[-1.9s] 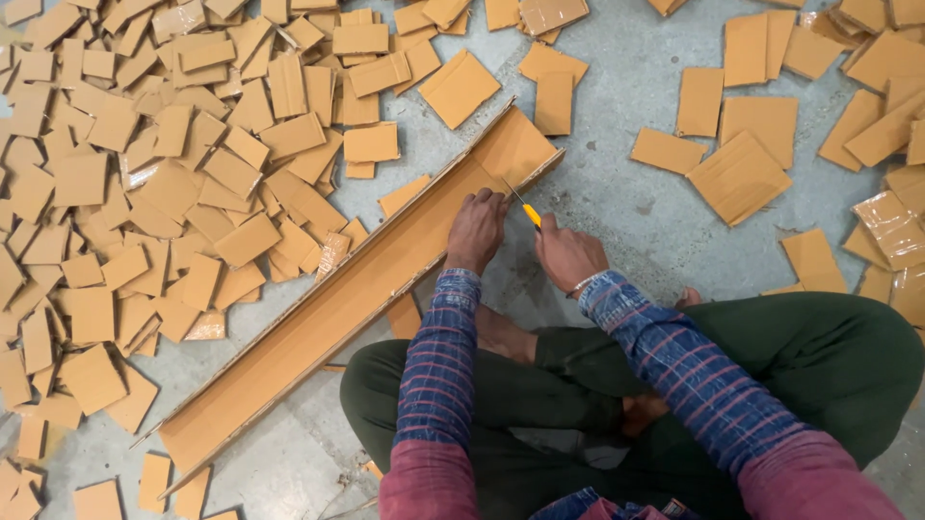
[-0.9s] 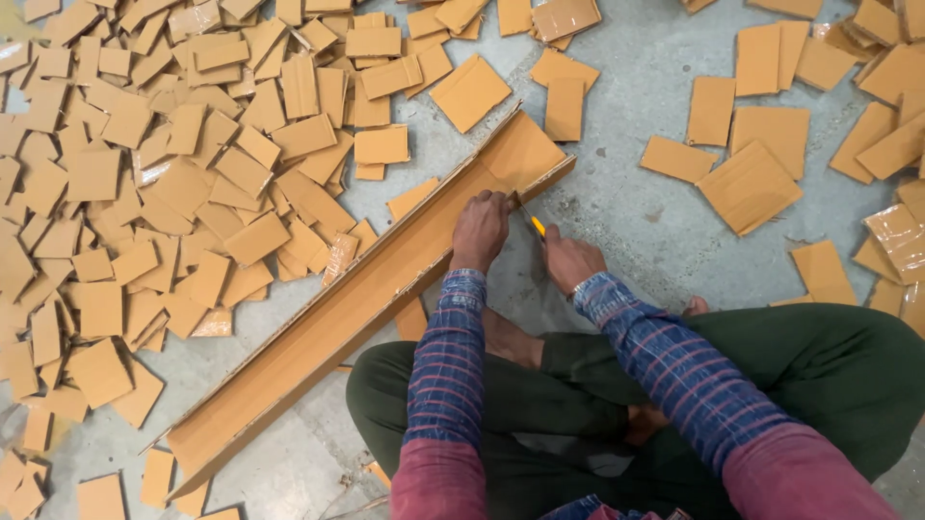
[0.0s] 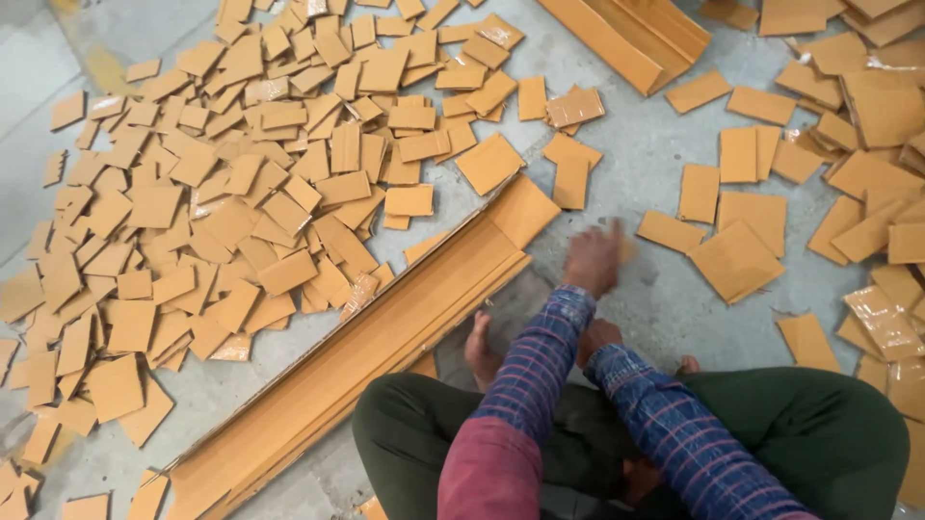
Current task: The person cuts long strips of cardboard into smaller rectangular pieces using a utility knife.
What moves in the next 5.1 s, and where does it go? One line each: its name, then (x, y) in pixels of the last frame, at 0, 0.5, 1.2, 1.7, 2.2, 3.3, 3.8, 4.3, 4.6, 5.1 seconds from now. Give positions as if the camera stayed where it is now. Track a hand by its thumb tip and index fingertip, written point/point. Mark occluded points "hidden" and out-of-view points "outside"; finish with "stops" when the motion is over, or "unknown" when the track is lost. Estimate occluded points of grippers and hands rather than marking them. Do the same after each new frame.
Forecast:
yellow utility knife: (557, 274) (563, 263) (520, 226) (513, 224) (528, 246) (613, 247) (619, 221) (601, 237) (598, 240) (610, 243)
long folded cardboard strip: (354, 354) (358, 350) (363, 343) (358, 341) (352, 350) (371, 336) (362, 345) stops
creased cardboard rectangle: (622, 250) (745, 324) stops
small cardboard rectangle: (571, 182) (571, 182) (571, 182) (571, 182) (571, 182) (571, 182) (611, 169) (715, 189) stops
left hand: (601, 246)/(602, 213) (491, 227)/(489, 219) (493, 219)/(490, 222) (494, 219)/(491, 224) (491, 221)/(490, 225) (552, 225)/(534, 192) (551, 257)/(532, 224) (542, 247)/(526, 218) stops
right hand: (581, 348)/(587, 346) (568, 281)/(580, 271) (525, 240)/(537, 236) (525, 236)/(530, 232) (544, 257)/(549, 255) (610, 258)/(614, 271) (614, 234)/(622, 232) (599, 227)/(591, 238) (596, 237)/(586, 231) (610, 224)/(601, 247)

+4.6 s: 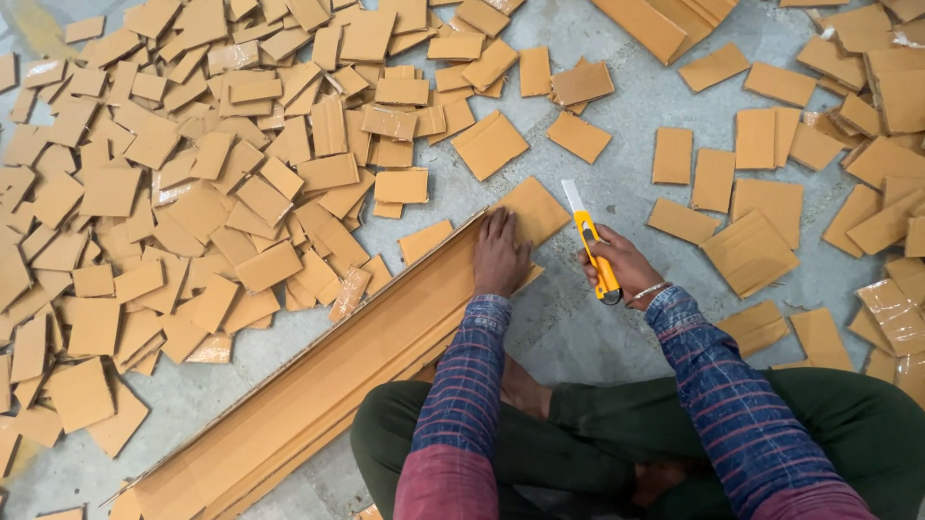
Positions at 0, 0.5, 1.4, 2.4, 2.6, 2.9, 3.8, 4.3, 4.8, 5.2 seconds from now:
yellow utility knife: (591, 243) (604, 245) (571, 228) (526, 204) (526, 205) (532, 212) (567, 257) (540, 216) (530, 213) (523, 208)
right hand: (590, 240)/(578, 232) (605, 226)/(594, 249) (573, 244)/(571, 224) (537, 210)/(541, 210) (538, 211)/(540, 210) (544, 219)/(548, 215) (577, 269)/(580, 256) (545, 231)/(549, 214) (535, 225)/(538, 211) (533, 215)/(536, 207)

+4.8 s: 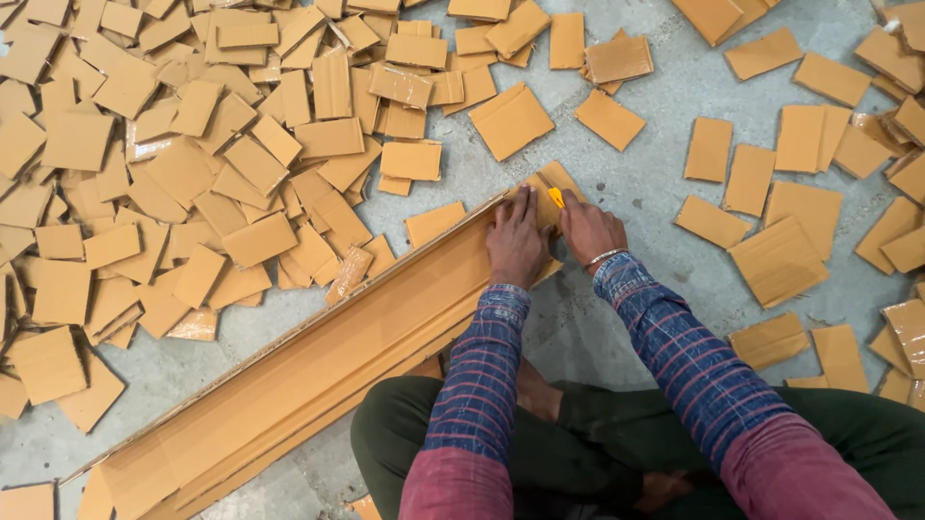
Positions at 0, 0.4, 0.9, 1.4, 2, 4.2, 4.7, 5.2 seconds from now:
yellow utility knife: (556, 198) (549, 192) (574, 221) (617, 190) (595, 153) (643, 191) (624, 209) (647, 189)
long folded cardboard strip: (327, 358) (328, 358) (323, 347) (328, 355) (322, 352) (394, 237) (419, 262) (428, 301)
left hand: (552, 228)/(531, 187) (551, 229)/(529, 188) (547, 226)/(529, 184) (553, 225)/(531, 183) (556, 223)/(534, 180) (204, 312)/(134, 365) (422, 216)/(396, 188) (497, 205)/(509, 165)
right hand: (561, 212)/(565, 196) (560, 201)/(563, 192) (587, 236)/(588, 228) (603, 209)/(620, 191) (594, 177)/(607, 169) (635, 201)/(655, 176) (606, 220)/(616, 205) (617, 184)/(608, 180)

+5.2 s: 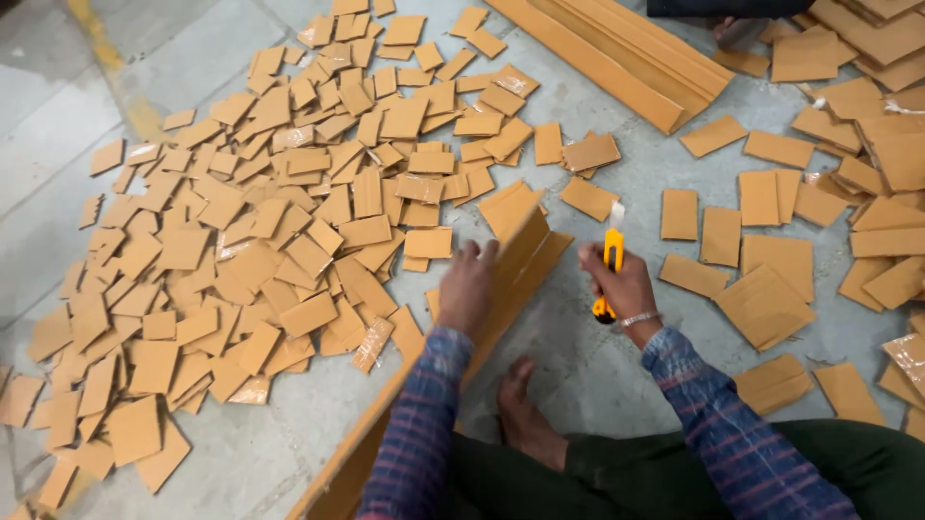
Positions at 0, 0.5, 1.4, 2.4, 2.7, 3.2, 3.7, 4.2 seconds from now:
yellow utility knife: (611, 257) (522, 258) (577, 218) (618, 277) (603, 286) (638, 289) (651, 284) (648, 286)
long folded cardboard strip: (426, 368) (375, 396) (447, 387) (442, 365) (428, 362) (400, 371) (293, 363) (324, 428)
left hand: (486, 281)/(493, 246) (533, 300)/(529, 278) (539, 333)/(542, 291) (531, 306)/(542, 266) (507, 295)/(521, 253) (475, 268)/(490, 240) (330, 269)/(323, 242) (404, 319)/(400, 305)
right hand: (582, 253)/(579, 253) (539, 250)/(549, 238) (570, 203)/(565, 229) (610, 246)/(608, 264) (591, 257)/(589, 276) (625, 266)/(627, 271) (636, 271)/(639, 275) (633, 272)/(635, 276)

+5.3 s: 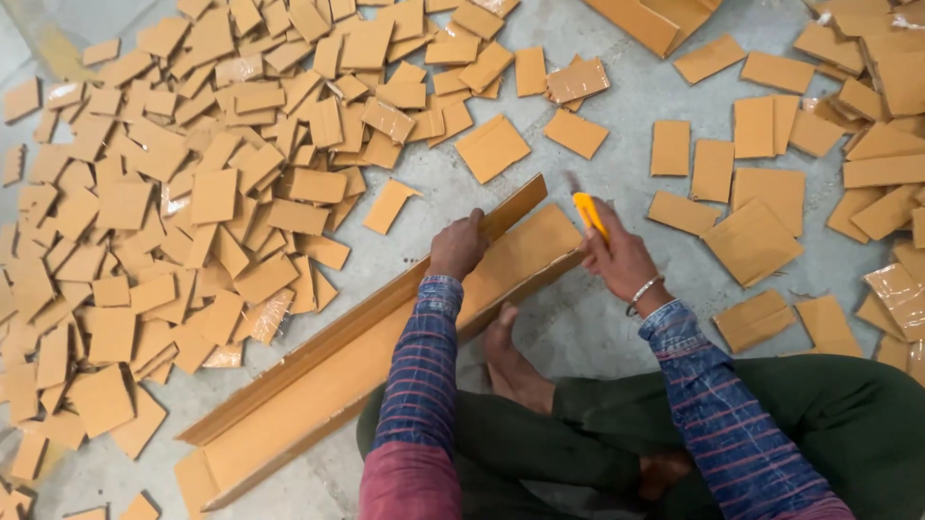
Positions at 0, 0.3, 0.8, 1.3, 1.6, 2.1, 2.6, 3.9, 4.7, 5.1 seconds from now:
yellow utility knife: (588, 214) (532, 234) (522, 229) (522, 228) (520, 227) (522, 227) (521, 230) (516, 227) (572, 231) (569, 253)
long folded cardboard strip: (373, 347) (377, 351) (374, 345) (369, 344) (367, 344) (359, 336) (362, 370) (365, 366) (365, 363) (372, 358)
left hand: (486, 241)/(477, 222) (491, 237)/(482, 226) (491, 231)/(483, 222) (491, 227)/(483, 216) (491, 228)/(484, 217) (490, 226)/(490, 220) (492, 229)/(491, 226) (489, 231)/(488, 229) (486, 232)/(479, 225) (512, 250)/(501, 247)
right hand: (590, 229)/(597, 206) (545, 254)/(546, 224) (533, 254)/(532, 222) (535, 255)/(533, 218) (532, 254)/(531, 217) (536, 257)/(535, 223) (533, 258)/(536, 223) (533, 251)/(531, 227) (574, 259)/(576, 230) (577, 273)/(580, 249)

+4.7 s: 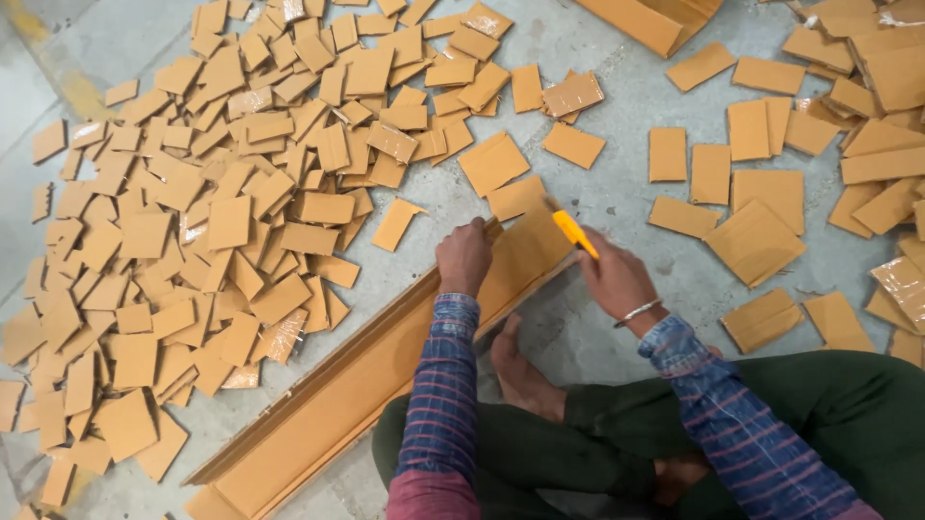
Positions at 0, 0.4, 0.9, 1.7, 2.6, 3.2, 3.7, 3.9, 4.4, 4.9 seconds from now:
yellow utility knife: (572, 231) (571, 253) (545, 267) (548, 272) (539, 265) (549, 275) (582, 241) (592, 202) (823, 209) (602, 206)
long folded cardboard strip: (373, 368) (380, 362) (382, 343) (381, 346) (378, 345) (379, 341) (378, 340) (379, 342) (373, 347) (385, 349)
narrow cardboard rectangle: hidden hidden hidden hidden hidden (546, 222) (546, 222) (554, 230) (844, 169) hidden
left hand: (489, 236)/(482, 229) (515, 252)/(504, 250) (521, 262)/(516, 260) (524, 269)/(519, 261) (523, 265)/(523, 260) (519, 256)/(515, 244) (523, 256)/(518, 247) (520, 261)/(520, 250) (525, 266)/(521, 259) (524, 280)/(530, 262)
right hand: (576, 259)/(576, 230) (579, 272)/(581, 248) (557, 292)/(561, 275) (555, 293)/(567, 284) (550, 287)/(561, 283) (552, 292)/(564, 284) (576, 259)/(587, 251) (574, 225)/(598, 212) (787, 184)/(776, 198) (582, 225)/(603, 222)

